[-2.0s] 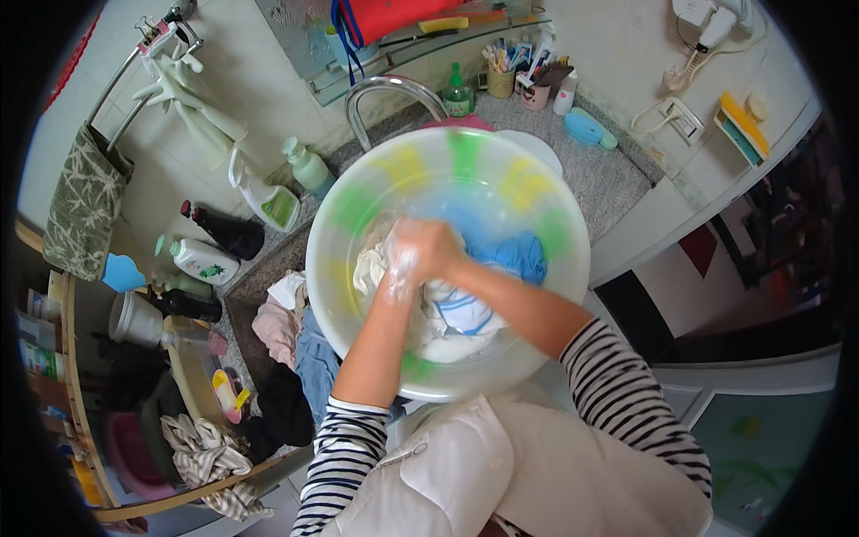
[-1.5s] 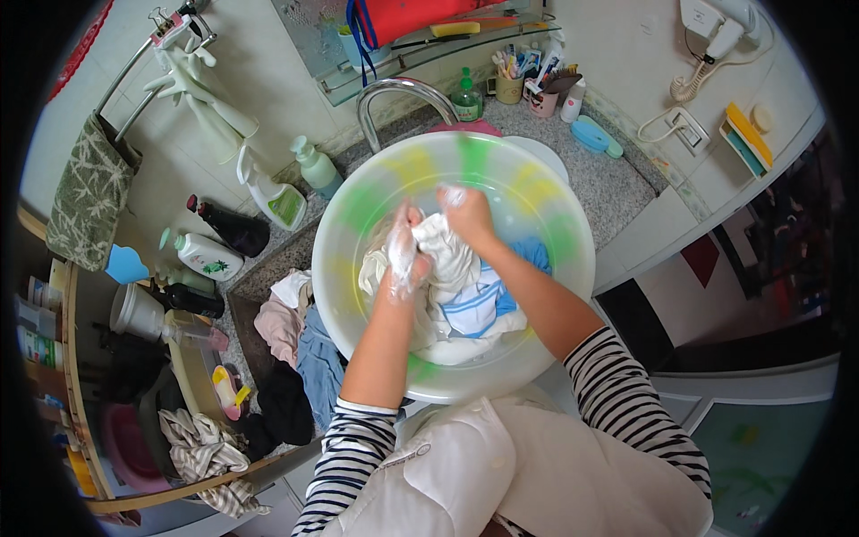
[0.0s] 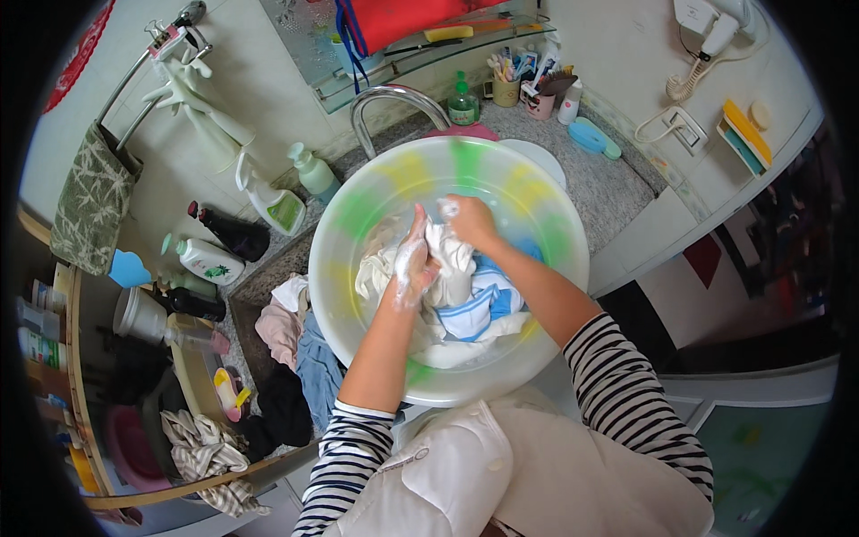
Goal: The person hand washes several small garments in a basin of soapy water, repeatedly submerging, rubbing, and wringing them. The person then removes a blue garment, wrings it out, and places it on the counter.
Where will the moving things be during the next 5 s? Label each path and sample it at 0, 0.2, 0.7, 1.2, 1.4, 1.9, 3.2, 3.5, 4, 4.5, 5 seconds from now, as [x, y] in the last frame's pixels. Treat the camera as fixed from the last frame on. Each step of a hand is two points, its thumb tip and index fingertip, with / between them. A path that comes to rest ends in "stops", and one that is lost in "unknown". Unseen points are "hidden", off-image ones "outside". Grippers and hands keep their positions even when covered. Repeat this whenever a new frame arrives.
white garment: [438, 266] [432, 270] [436, 271] [436, 275] [439, 271] [435, 258] [425, 227] [433, 258] [423, 275] [431, 259] [402, 276]
left hand: [423, 211]/[442, 212] [422, 229]/[425, 230] [416, 237]/[423, 235] [417, 232]/[426, 230] [412, 233]/[421, 233] [411, 214]/[425, 210] [435, 205]/[434, 184] [408, 207]/[426, 203] [420, 220]/[435, 219] [416, 207]/[430, 213] [397, 223]/[408, 217]
right hand: [448, 211]/[447, 202] [485, 205]/[489, 196] [472, 202]/[466, 201] [437, 207]/[429, 217] [484, 202]/[487, 203] [433, 201]/[431, 200] [379, 135]/[393, 126] [404, 215]/[413, 208] [411, 237]/[417, 229] [435, 201]/[436, 204] [386, 271]/[392, 259]

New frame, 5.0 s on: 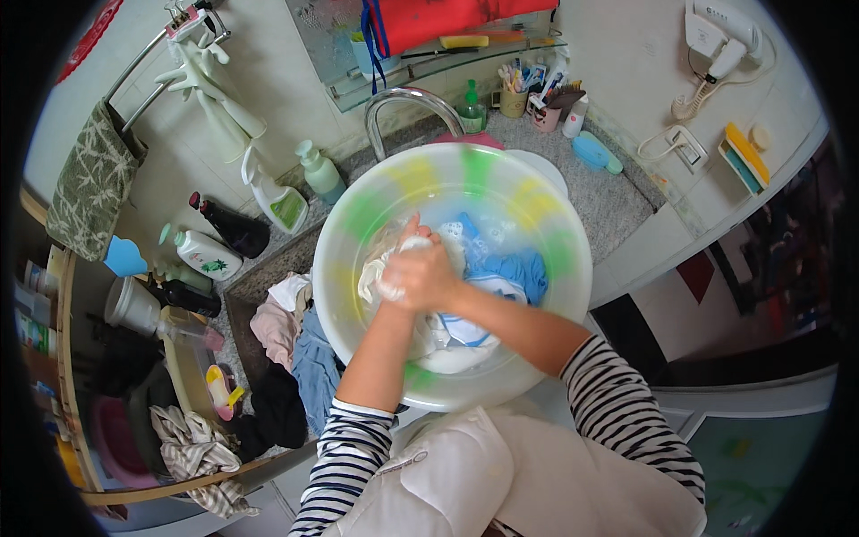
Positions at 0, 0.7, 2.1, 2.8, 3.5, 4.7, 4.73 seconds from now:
white garment: [413, 275] [415, 282] [425, 273] [443, 254] [446, 266] [436, 288] [436, 289]
left hand: [412, 223]/[423, 219] [410, 222]/[424, 217] [427, 202]/[445, 208] [416, 202]/[430, 209] [437, 243]/[433, 218] [440, 259]/[433, 236] [439, 258]/[431, 236]
right hand: [399, 269]/[406, 258] [411, 249]/[415, 239] [428, 270]/[420, 240] [459, 210]/[467, 185] [471, 240]/[466, 225] [464, 249]/[452, 234] [466, 249]/[453, 232]

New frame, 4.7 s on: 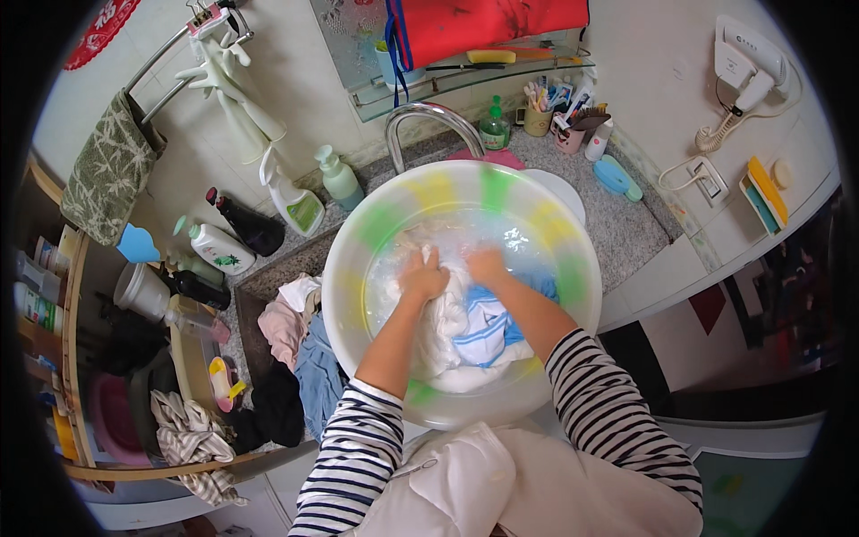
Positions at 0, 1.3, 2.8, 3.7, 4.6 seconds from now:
white garment: [440, 306] [447, 341] stops
small beige garment: [400, 251] [402, 280] [403, 267] [381, 286] [403, 268]
left hand: [446, 275]/[439, 252] [384, 256]/[400, 261] [389, 241]/[402, 243] [391, 253]/[401, 243] [387, 239]/[408, 240]
right hand: [474, 266]/[462, 249] [398, 271]/[390, 262] [389, 250]/[390, 248] [367, 292]/[359, 277] [390, 258]/[384, 244]

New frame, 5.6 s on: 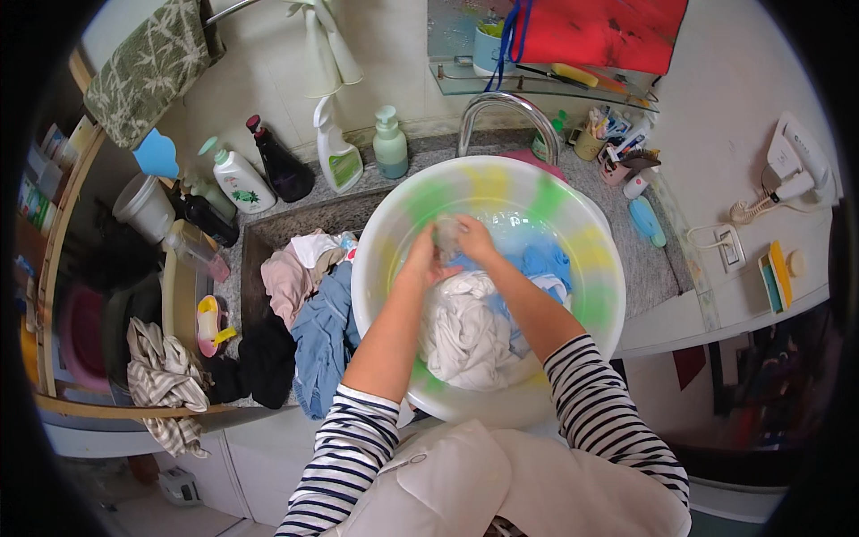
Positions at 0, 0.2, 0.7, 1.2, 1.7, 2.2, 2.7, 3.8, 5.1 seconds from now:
small beige garment: [447, 238] [411, 260] [464, 233] [415, 249] [454, 242] [436, 246] [459, 267] [460, 362] [460, 362]
light blue denim pants: [323, 336] [323, 336] [323, 336] [323, 336] [323, 336] [323, 336] [323, 336] [320, 348] [278, 517]
left hand: [434, 218]/[439, 227] [428, 230]/[442, 223] [443, 229]/[446, 234] [415, 224]/[434, 222] [440, 226]/[445, 231] [425, 220]/[439, 230] [460, 233]/[473, 239] [346, 344]/[329, 318] [252, 512]/[241, 501]
right hand: [452, 231]/[449, 219] [404, 264]/[398, 250] [489, 218]/[493, 209] [416, 249]/[407, 236] [473, 219]/[479, 216] [433, 229]/[431, 218] [456, 227]/[458, 234] [318, 300]/[315, 290] [278, 467]/[272, 460]

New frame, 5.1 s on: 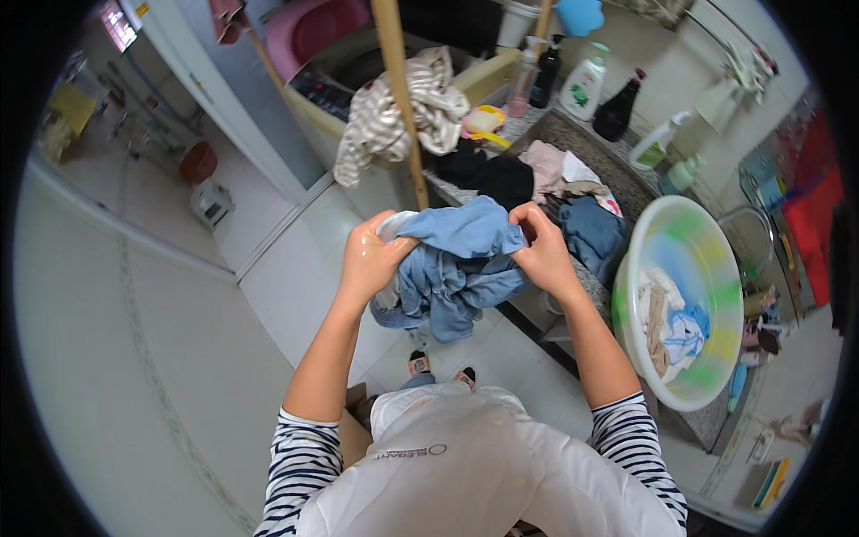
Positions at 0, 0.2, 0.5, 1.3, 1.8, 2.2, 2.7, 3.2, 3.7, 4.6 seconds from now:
light blue denim pants: [447, 266] [407, 270] [361, 277] [351, 273] [398, 299] [384, 300] [391, 279] [389, 294] [402, 294] [448, 295]
left hand: [419, 238]/[414, 221] [396, 270]/[394, 248] [310, 248]/[317, 238] [324, 220]/[308, 209] [357, 274]/[351, 248] [379, 267]/[381, 242] [365, 254]/[365, 246] [390, 248]/[383, 241] [389, 253]/[391, 236] [452, 262]/[456, 255]
right hand: [505, 237]/[515, 227] [471, 226]/[473, 215] [456, 239]/[455, 228] [375, 242]/[370, 247] [403, 247]/[403, 243] [401, 293]/[400, 270] [413, 272]/[406, 258] [407, 278]/[399, 269] [412, 282]/[412, 283] [591, 305]/[584, 299]

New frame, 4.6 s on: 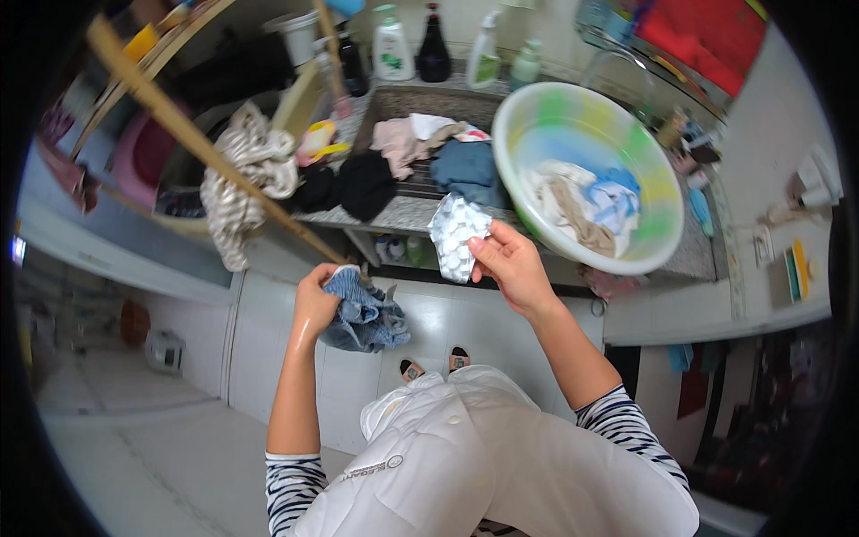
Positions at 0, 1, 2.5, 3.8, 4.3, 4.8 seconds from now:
light blue denim pants: [360, 311] [450, 307] [382, 299] [335, 297] [328, 288] [337, 292]
small white patterned packet: [459, 236] [689, 249] hidden hidden hidden hidden
left hand: [347, 281]/[347, 273] [423, 281]/[421, 273] [392, 322]/[374, 278] [315, 287]/[328, 275] [306, 293]/[308, 276] [285, 292]/[283, 282]
right hand: [472, 242]/[465, 239] [684, 258]/[679, 260] [354, 235]/[345, 236] [327, 272]/[315, 243] [413, 250]/[401, 237] [389, 257]/[383, 248]

